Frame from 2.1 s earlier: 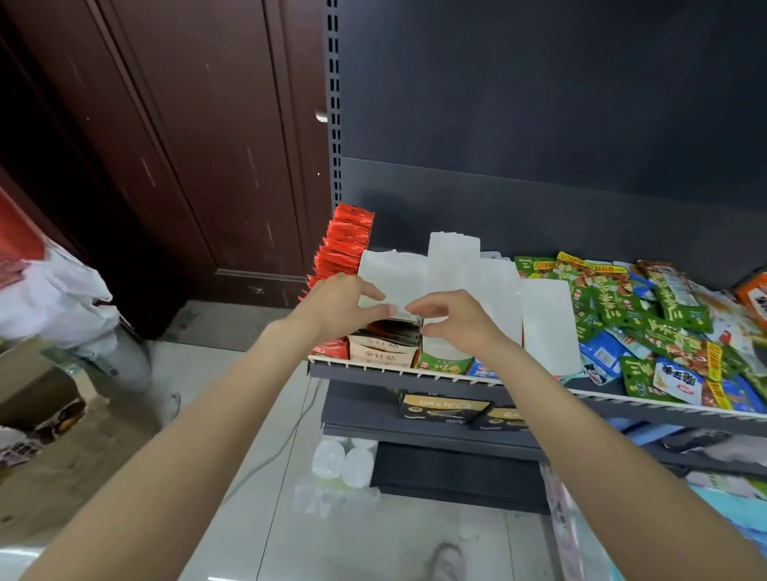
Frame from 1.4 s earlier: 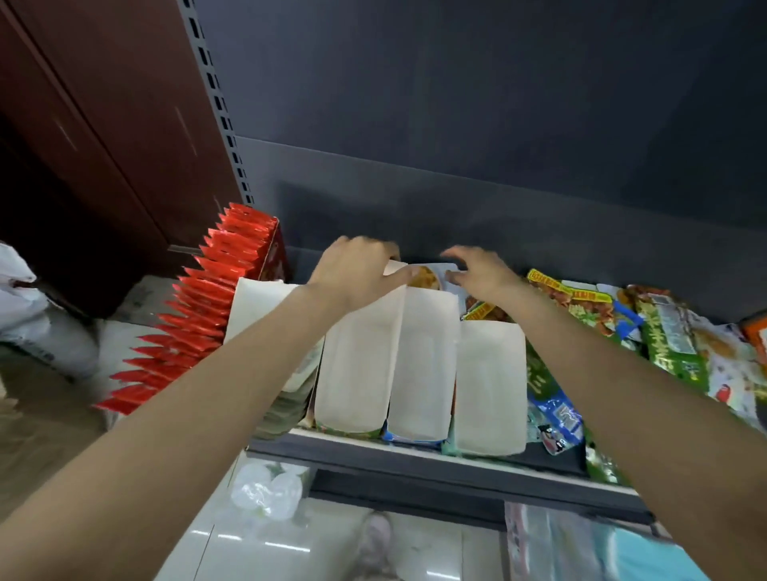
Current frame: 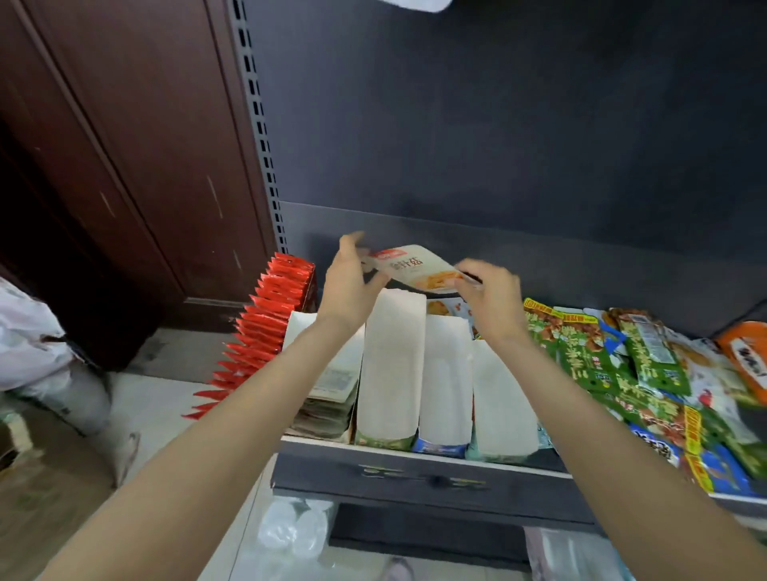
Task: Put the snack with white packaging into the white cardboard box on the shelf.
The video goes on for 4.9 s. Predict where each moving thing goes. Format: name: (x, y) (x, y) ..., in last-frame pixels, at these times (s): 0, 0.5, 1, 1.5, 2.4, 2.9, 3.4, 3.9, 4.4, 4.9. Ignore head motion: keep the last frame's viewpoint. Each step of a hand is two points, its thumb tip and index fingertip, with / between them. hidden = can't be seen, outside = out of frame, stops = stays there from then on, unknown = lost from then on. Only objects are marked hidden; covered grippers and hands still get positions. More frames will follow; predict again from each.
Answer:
white snack packet: (416, 268) (303, 343) (303, 398) hidden hidden hidden hidden hidden hidden hidden
white snack packet: (441, 308) (441, 308) (441, 308) (441, 308) (431, 307) (430, 251) (357, 279) (312, 346) (319, 380) hidden
left hand: (386, 269)/(368, 238) (261, 318)/(262, 322) (293, 378)/(297, 361) (402, 310)/(402, 286) (408, 290)/(405, 285) (404, 270)/(378, 252) (322, 286)/(329, 282) (282, 338)/(281, 317) (313, 359)/(293, 377) (414, 286)/(407, 279)
right hand: (454, 275)/(448, 271) (344, 354)/(352, 358) (333, 384)/(328, 379) (476, 325)/(460, 316) (456, 315)/(458, 296) (456, 264)/(455, 265) (384, 303)/(380, 291) (335, 364)/(334, 357) (348, 382)/(332, 373) (474, 311)/(470, 296)

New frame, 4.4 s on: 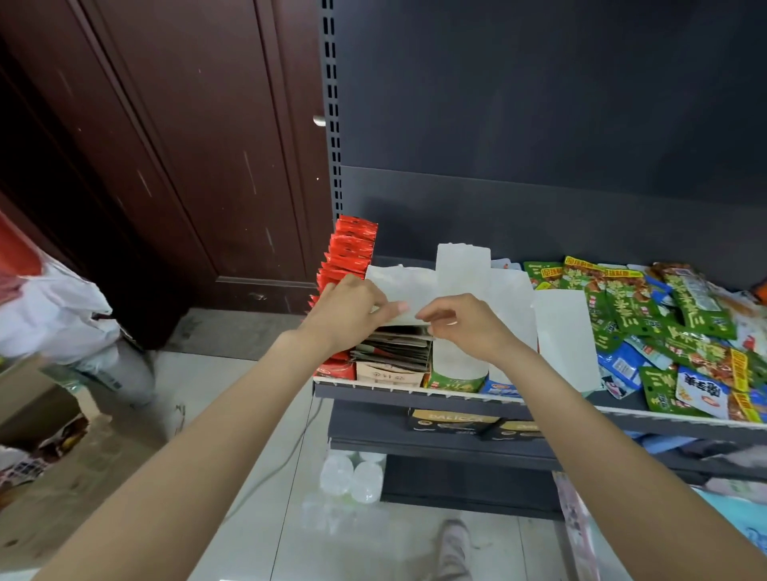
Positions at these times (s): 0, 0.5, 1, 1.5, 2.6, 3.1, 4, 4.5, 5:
white snack packet: (503, 258) (503, 258) (491, 262) (516, 223) (394, 289) hidden hidden hidden hidden
white snack packet: hidden hidden hidden (497, 258) hidden hidden (480, 272) (489, 262) (477, 202)
left hand: (403, 302)/(379, 323) (482, 239)/(470, 235) (480, 243)/(462, 254) (481, 243)/(468, 251) (369, 264)/(375, 258) (432, 280)/(434, 273) (496, 270)/(490, 229) (491, 272)/(479, 236) (463, 218)/(462, 206)
right hand: (431, 326)/(414, 318) (530, 265)/(524, 252) (502, 280)/(493, 258) (525, 230)/(526, 230) (420, 276)/(414, 269) (473, 272)/(462, 262) (494, 283)/(489, 265) (513, 256)/(519, 247) (517, 219)/(511, 219)

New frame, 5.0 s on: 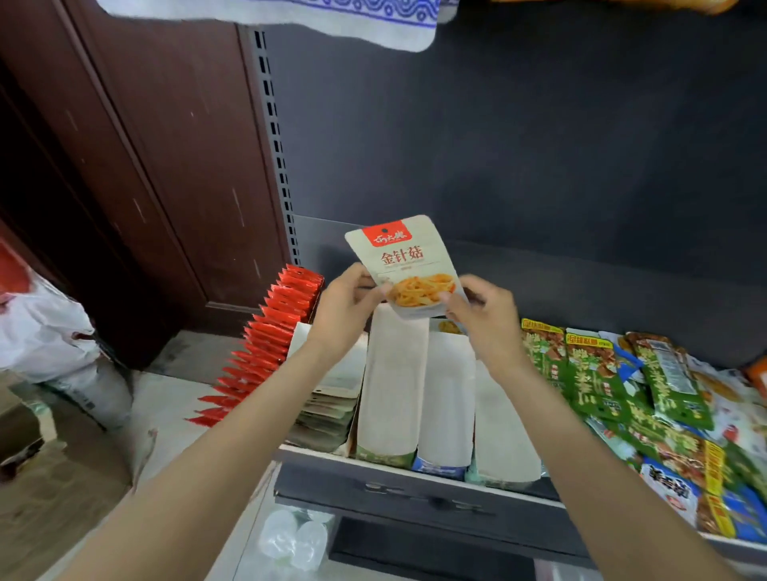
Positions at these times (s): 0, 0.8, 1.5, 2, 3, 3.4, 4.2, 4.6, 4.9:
white snack packet: (406, 266) (316, 379) hidden hidden hidden hidden hidden hidden hidden
white snack packet: hidden hidden (452, 326) (442, 324) (379, 285) (290, 359) hidden hidden hidden
left hand: (387, 283)/(387, 270) (295, 364)/(301, 361) (429, 322)/(420, 290) (433, 322)/(424, 288) (349, 285)/(355, 286) (280, 324)/(281, 320) (448, 339)/(460, 331) (507, 326)/(493, 318) (505, 349)/(488, 349)
right hand: (442, 289)/(436, 289) (331, 373)/(324, 371) (478, 334)/(482, 305) (461, 344)/(458, 313) (399, 307)/(397, 287) (333, 358)/(333, 339) (494, 350)/(480, 341) (514, 353)/(524, 316) (525, 365)/(533, 324)

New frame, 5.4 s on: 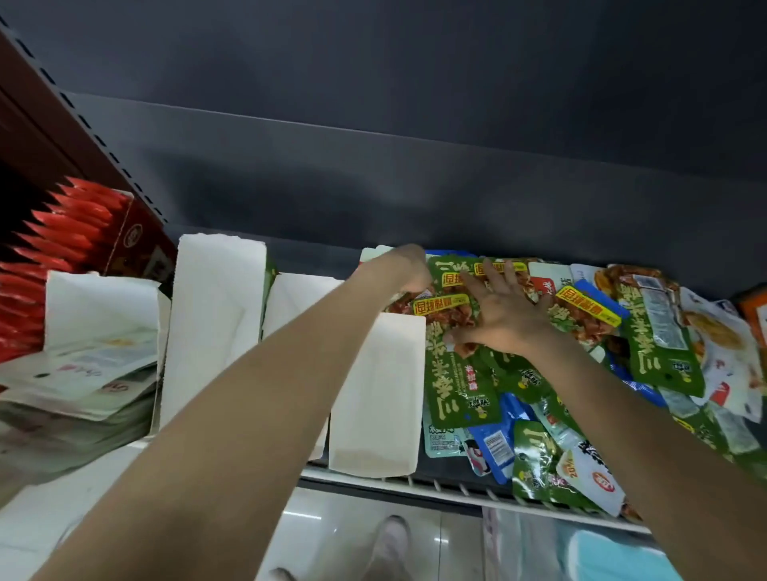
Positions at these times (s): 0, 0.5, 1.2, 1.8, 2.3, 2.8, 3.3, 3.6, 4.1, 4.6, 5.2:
white snack packet: (386, 255) (410, 269) (433, 226) outside outside hidden hidden hidden hidden hidden hidden
white snack packet: hidden hidden (393, 295) hidden hidden hidden (368, 269) (397, 266) (420, 245) (177, 230) outside
left hand: (411, 281)/(410, 280) (390, 263)/(385, 256) (409, 197)/(426, 190) outside outside (106, 331)/(147, 317) (417, 266)/(412, 257) (383, 277)/(378, 274) (386, 232)/(395, 206) (118, 213)/(119, 191) outside
right hand: (441, 338)/(463, 265) (476, 349)/(475, 269) (459, 241)/(469, 216) (102, 294)/(105, 281) (51, 351)/(42, 347) (233, 318)/(220, 305) (435, 297)/(455, 246) (430, 334)/(454, 262) (424, 284)/(468, 212) (273, 227)/(254, 226) outside

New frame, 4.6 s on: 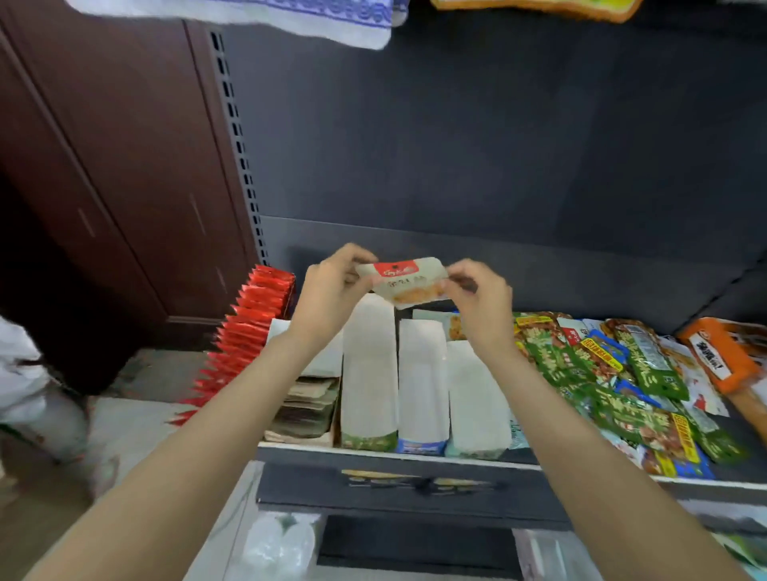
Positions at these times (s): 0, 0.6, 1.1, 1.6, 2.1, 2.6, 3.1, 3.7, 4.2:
white snack packet: (407, 283) (277, 315) (293, 378) hidden hidden hidden hidden hidden hidden
white snack packet: (441, 323) (441, 323) (441, 323) (441, 323) (485, 309) (478, 319) (474, 320) (486, 308) (491, 281)
left hand: (373, 276)/(375, 266) (236, 283)/(244, 282) (272, 362)/(281, 364) (453, 325)/(455, 321) (481, 321)/(467, 319) (463, 330)/(445, 324) (463, 333)/(444, 329) (471, 302)/(460, 296) (480, 273)/(470, 271)
right hand: (444, 282)/(439, 281) (327, 322)/(320, 318) (318, 364)/(311, 366) (493, 329)/(482, 320) (489, 359)/(495, 310) (489, 368)/(488, 313) (494, 367)/(493, 314) (494, 365)/(491, 312) (491, 284)/(486, 280)

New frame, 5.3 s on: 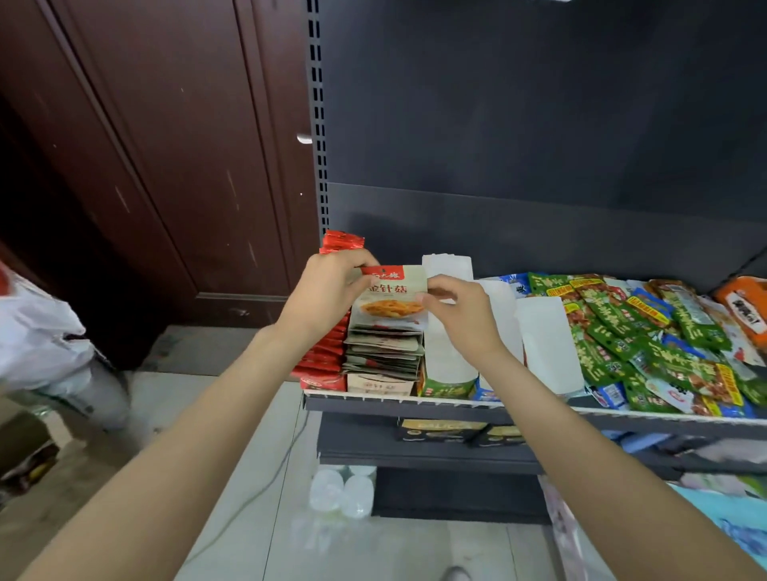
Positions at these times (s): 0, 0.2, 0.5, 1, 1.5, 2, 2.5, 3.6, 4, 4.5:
white snack packet: (391, 296) (390, 307) (399, 328) hidden hidden hidden hidden hidden hidden hidden
white snack packet: (617, 290) (617, 290) (617, 290) (617, 290) (617, 290) (617, 290) (631, 297) (509, 250) (391, 287) (402, 323)
left hand: (372, 275)/(378, 269) (372, 294)/(382, 290) (394, 310)/(398, 305) (597, 309)/(600, 306) (644, 332)/(619, 284) (622, 359)/(608, 293) (627, 362)/(607, 295) (491, 254)/(489, 245) (376, 284)/(366, 274) (397, 314)/(395, 307)
right hand: (418, 292)/(411, 288) (413, 306)/(408, 302) (422, 312)/(413, 309) (618, 338)/(608, 328) (647, 293)/(630, 296) (649, 329)/(625, 284) (629, 286)/(630, 280) (534, 257)/(530, 240) (418, 291)/(410, 275) (425, 304)/(414, 300)

